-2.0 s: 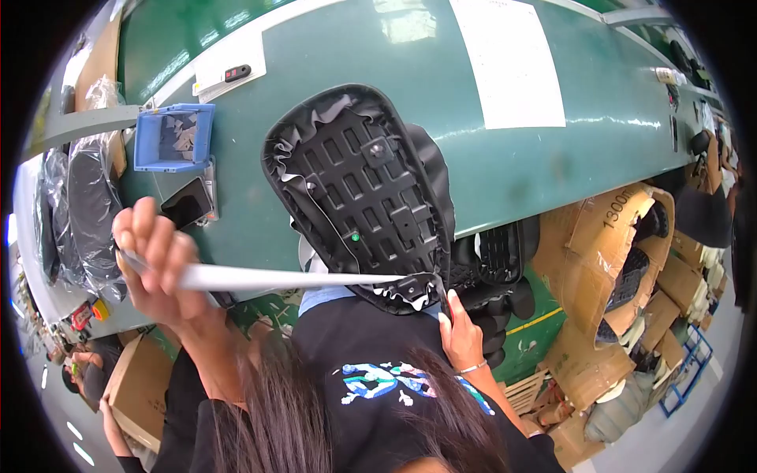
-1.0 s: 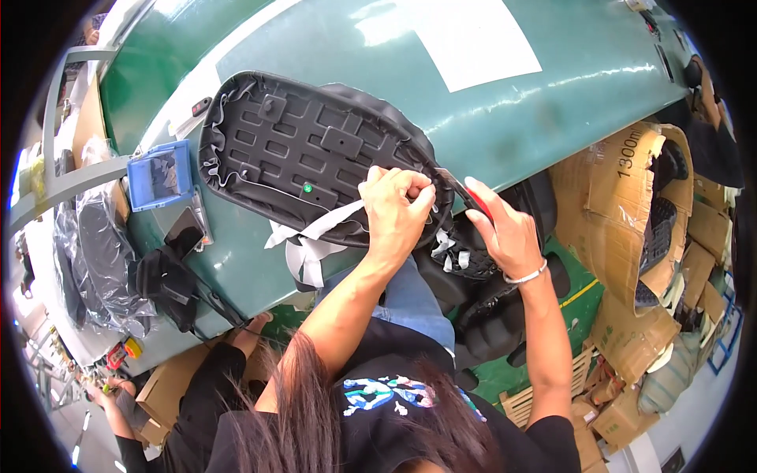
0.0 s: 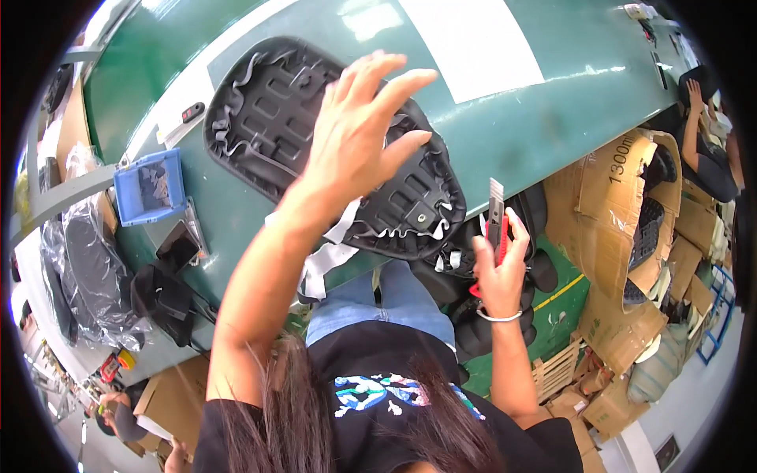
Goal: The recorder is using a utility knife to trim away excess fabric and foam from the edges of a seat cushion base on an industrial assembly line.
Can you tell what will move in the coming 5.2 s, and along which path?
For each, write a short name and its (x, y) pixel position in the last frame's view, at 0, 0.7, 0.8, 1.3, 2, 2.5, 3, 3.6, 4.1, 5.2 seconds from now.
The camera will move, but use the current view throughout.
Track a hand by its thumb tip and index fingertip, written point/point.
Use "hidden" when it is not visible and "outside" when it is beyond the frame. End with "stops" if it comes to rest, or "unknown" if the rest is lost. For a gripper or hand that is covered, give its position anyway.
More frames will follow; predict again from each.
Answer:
red utility knife: (497, 231) (492, 189) (496, 198) (464, 225) (444, 238) (453, 128) (483, 138) (443, 245) (413, 183) (436, 261)
black seat with ribbed base and green sticker: (325, 148) (332, 195) (338, 194) (343, 187) (327, 178) (335, 159) (324, 175) (261, 96) (309, 179) (288, 248)
black and white fabric strip: (343, 222) (352, 202) (356, 198) (425, 164) (363, 207) (352, 148) (423, 182) stops
black and white fabric strip: hidden hidden hidden hidden hidden hidden hidden (220, 142) (332, 227) (361, 262)
left hand: (426, 131)/(423, 86) (448, 165)/(435, 166) (445, 171)/(436, 169) (404, 155)/(404, 147) (461, 143)/(451, 151) (297, 118)/(292, 140) (367, 125)/(347, 123) (123, 176)/(158, 143) (266, 207)/(271, 193) (341, 256)/(334, 271)
right hand: (474, 240)/(502, 211) (481, 202)/(496, 174) (494, 214)/(504, 180) (464, 247)/(473, 205) (428, 253)/(456, 227) (425, 137)/(440, 120) (475, 156)/(487, 120) (432, 272)/(448, 230) (391, 205)/(406, 161) (452, 287)/(434, 254)

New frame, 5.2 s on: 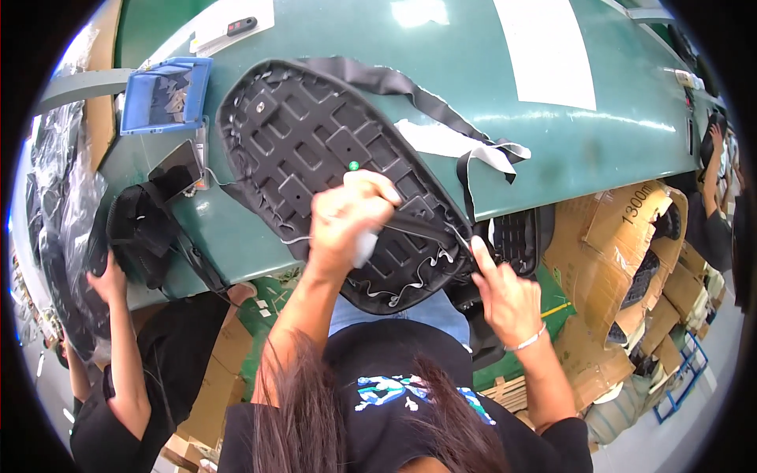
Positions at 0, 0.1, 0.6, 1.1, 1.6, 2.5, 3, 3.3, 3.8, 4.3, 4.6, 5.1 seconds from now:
red utility knife: (471, 248) (470, 257) (477, 209) (498, 155) (499, 172) (492, 133) (479, 169) (455, 170) (438, 125) (424, 87) (547, 17) (501, 107)
black seat with ribbed base and green sticker: (343, 180) (348, 176) (334, 151) (337, 126) (347, 127) (359, 75) (354, 85) (346, 104) (298, 96) (300, 147) outside outside
black and white fabric strip: (408, 225) (399, 226) (440, 158) (470, 130) (440, 69) (450, 102) (402, 52) outside (361, 33) (422, 295) (395, 255) hidden
left hand: (389, 212)/(372, 229) (349, 191)/(342, 217) (448, 149)/(414, 149) (457, 122)/(456, 111) (427, 24)/(392, 55) (455, 104)/(438, 102) (412, 49)/(386, 70) outside/(337, 26) outside/(392, 21) (419, 306)/(417, 297) (400, 268)/(398, 260) (340, 301)/(336, 308)
right hand: (478, 280)/(474, 240) (478, 288)/(478, 250) (475, 239)/(487, 193) (495, 177)/(501, 134) (501, 195)/(508, 149) (487, 152)/(498, 108) (465, 180)/(495, 153) (438, 197)/(474, 152) (431, 146)/(447, 103) (402, 82)/(406, 85) outside (477, 81)/(479, 89)

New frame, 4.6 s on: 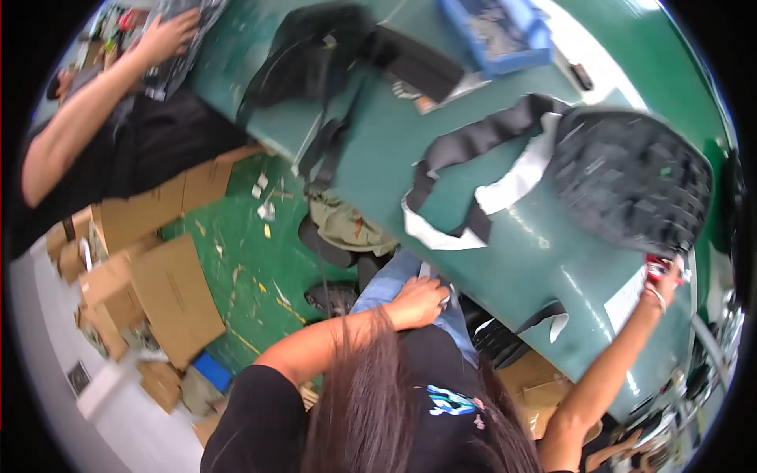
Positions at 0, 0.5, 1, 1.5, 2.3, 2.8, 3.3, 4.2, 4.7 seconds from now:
red utility knife: (658, 268) (598, 299) (520, 312) (432, 343) (436, 288) (444, 286) (446, 293) (500, 377) (687, 189)
black seat with ribbed base and green sticker: (630, 177) (650, 132) hidden hidden hidden hidden hidden hidden hidden
red-handled pliers: hidden hidden hidden hidden hidden hidden hidden (586, 310) (596, 192)
gray-green woven sack: (349, 225) (349, 225) (342, 211) (357, 217) (441, 259) (441, 259) hidden hidden hidden
left hand: (440, 307)/(442, 300) (336, 262)/(326, 262) (327, 247)/(323, 238) (386, 247)/(383, 244) (446, 161)/(443, 162) (415, 172)/(410, 174) (455, 158)/(449, 155) (528, 303)/(534, 305) (546, 216)/(558, 207)
right hand: (676, 256)/(668, 253) (606, 277)/(600, 278) (508, 313)/(514, 306) (425, 336)/(427, 342) (441, 277)/(436, 272) (444, 284)/(443, 278) (446, 288)/(446, 280) (502, 372)/(506, 370) (681, 169)/(686, 178)

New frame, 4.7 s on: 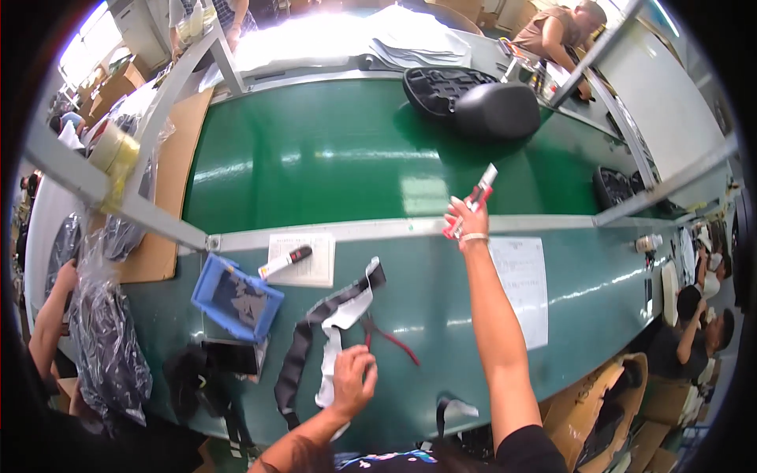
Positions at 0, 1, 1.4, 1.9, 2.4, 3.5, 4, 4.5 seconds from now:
red utility knife: (473, 201) (531, 408) (483, 427) (459, 395) (512, 300) (477, 420) (460, 429) (476, 447)
black seat with ribbed base: (440, 90) (477, 344) (417, 417) (426, 422) (415, 411) (416, 427) (418, 435) (438, 453)
black and white fabric strip: hidden hidden hidden hidden hidden hidden (432, 425) (440, 447)
left hand: (374, 369)/(372, 361) (388, 373)/(380, 353) (376, 391)/(363, 371) (444, 395)/(435, 402) (442, 401)/(429, 409) (429, 410)/(425, 399) (418, 418)/(399, 417) (427, 449)/(406, 443)
right hand: (452, 199)/(466, 193) (506, 415)/(511, 402) (470, 431)/(486, 418) (466, 407)/(468, 384) (498, 296)/(499, 295) (474, 426)/(480, 409) (470, 441)/(463, 423) (475, 459)/(475, 441)

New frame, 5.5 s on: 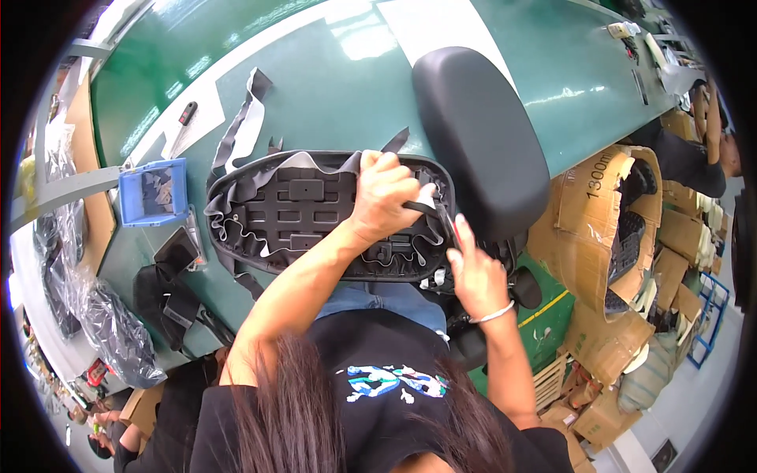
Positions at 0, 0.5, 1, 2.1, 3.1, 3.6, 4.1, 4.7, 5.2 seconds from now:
red utility knife: (452, 231) (469, 223) (375, 88) (414, 241) (430, 249) (463, 272) (476, 210) (470, 233) (445, 209)
black seat with ribbed base: (331, 216) (330, 209) (369, 220) (287, 190) (305, 219) (332, 224) (331, 202) (335, 197) (320, 193)
black and white fabric strip: (420, 206) (386, 188) (325, 157) (240, 140) (336, 283) (306, 271) (338, 254) (351, 248) (371, 179)
left hand: (428, 188)/(405, 196) (363, 153)/(332, 145) (350, 200)/(310, 136) (78, 114)/(117, 167) (281, 318)/(222, 325) (232, 253)/(220, 245) (422, 217)/(402, 210) (423, 190)/(432, 180) (419, 86)/(398, 112)
right hand: (450, 255)/(462, 215) (444, 229)/(481, 211) (356, 131)/(377, 73) (423, 264)/(419, 229) (437, 274)/(430, 240) (454, 294)/(473, 266) (473, 225)/(485, 193) (461, 246)/(475, 211) (442, 226)/(464, 192)

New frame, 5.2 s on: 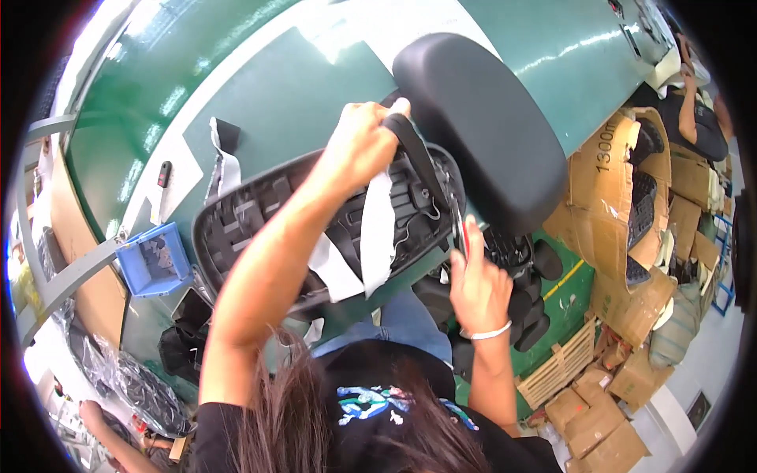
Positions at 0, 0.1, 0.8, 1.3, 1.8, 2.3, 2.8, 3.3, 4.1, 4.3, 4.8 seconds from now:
red utility knife: (461, 234) (463, 182) (437, 225) (420, 112) outside (448, 240) (391, 184) (376, 186) (463, 315) (475, 300) (466, 176)
black seat with ribbed base: (329, 231) (346, 221) (355, 221) (340, 207) (135, 96) (135, 96) (135, 96) hidden hidden hidden hidden
black seat with ribbed base and green sticker: hidden hidden outside outside outside (321, 249) (305, 266) (303, 258) (326, 250) (326, 250) (333, 252)
black and white fabric strip: (378, 219) (387, 203) (223, 206) (324, 218) (440, 251) hidden hidden hidden hidden hidden hidden
black and white fabric strip: hidden hidden hidden hidden hidden hidden hidden hidden (249, 383) (334, 301) (417, 229)
left hand: (414, 105)/(395, 139) (370, 83)/(361, 121) (37, 219)/(74, 264) (253, 222)/(270, 217) (409, 287)/(418, 274) (306, 206)/(290, 207) (344, 188)/(332, 195) (340, 217)/(332, 222) (121, 395)/(120, 390) (255, 284)/(254, 274) (423, 248)/(407, 232)
right hand: (460, 253)/(480, 214) (465, 208)/(468, 166) (438, 252)/(438, 207) (402, 103)/(407, 101) outside (432, 263)/(443, 235) (406, 201)/(383, 159) (398, 203)/(362, 170) (470, 331)/(469, 301) (453, 316)/(470, 284) (453, 202)/(470, 157)

